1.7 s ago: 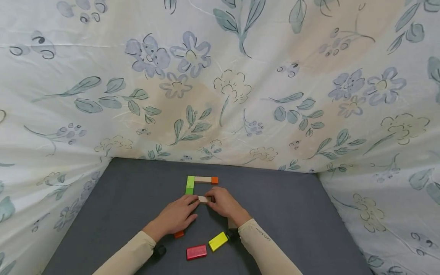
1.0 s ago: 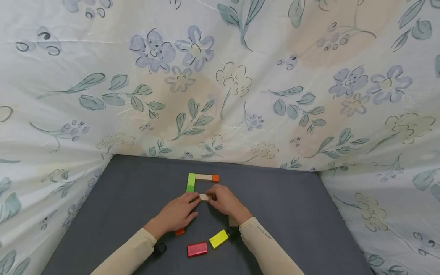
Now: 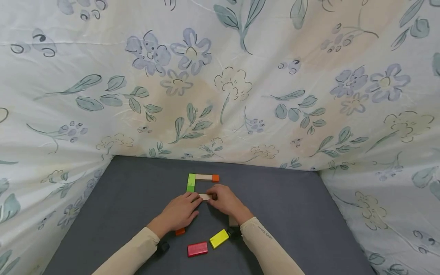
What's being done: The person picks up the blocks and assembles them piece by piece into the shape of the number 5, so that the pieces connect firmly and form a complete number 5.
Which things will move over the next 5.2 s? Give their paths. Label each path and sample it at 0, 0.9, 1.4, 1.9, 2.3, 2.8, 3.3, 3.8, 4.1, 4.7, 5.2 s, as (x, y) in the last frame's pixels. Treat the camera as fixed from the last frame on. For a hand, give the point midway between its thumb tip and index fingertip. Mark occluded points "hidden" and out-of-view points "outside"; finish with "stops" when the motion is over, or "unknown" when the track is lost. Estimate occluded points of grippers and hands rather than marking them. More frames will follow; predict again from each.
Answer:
right hand: (208, 199) (225, 192) (233, 195) (233, 198) (231, 199) (229, 200) (230, 200) (229, 199) (227, 199) (225, 199) (222, 198)

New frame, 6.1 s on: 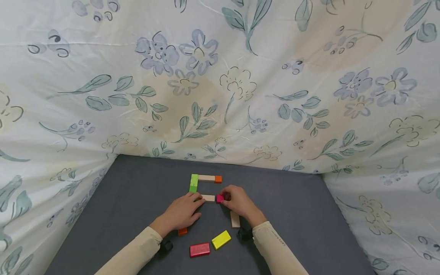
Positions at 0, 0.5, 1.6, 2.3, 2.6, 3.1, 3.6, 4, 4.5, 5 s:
right hand: (222, 199) (220, 200) (218, 201) (222, 199) (230, 202) (239, 218) (237, 223) stops

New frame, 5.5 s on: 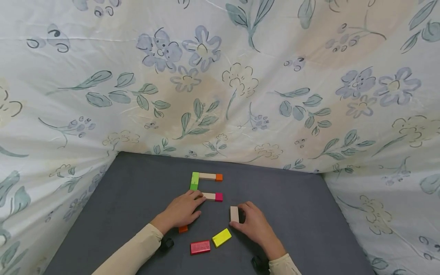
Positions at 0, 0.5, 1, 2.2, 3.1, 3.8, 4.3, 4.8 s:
plain wooden rectangular block: (234, 215) (230, 208) (226, 206) (219, 205) (219, 206) (216, 209) (218, 205) (218, 205)
right hand: (235, 217) (230, 211) (226, 208) (220, 207) (220, 209) (217, 213) (219, 208) (219, 208)

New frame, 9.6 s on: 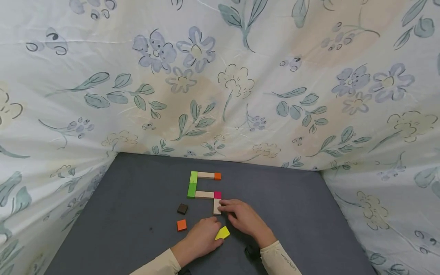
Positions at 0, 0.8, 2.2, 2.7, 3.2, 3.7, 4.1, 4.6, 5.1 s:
yellow rectangular block: (221, 235) (218, 229) (213, 225) stops
left hand: (223, 238) (220, 233) (215, 227) stops

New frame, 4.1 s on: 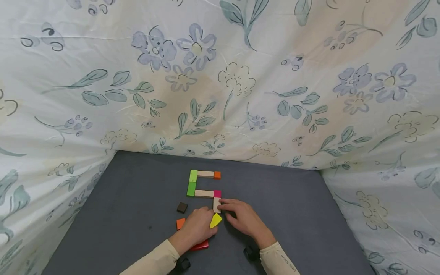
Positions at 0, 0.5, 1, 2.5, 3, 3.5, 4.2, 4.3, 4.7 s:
left hand: (216, 224) (216, 224) (216, 224) (211, 221) (205, 226) (206, 240) (201, 250) stops

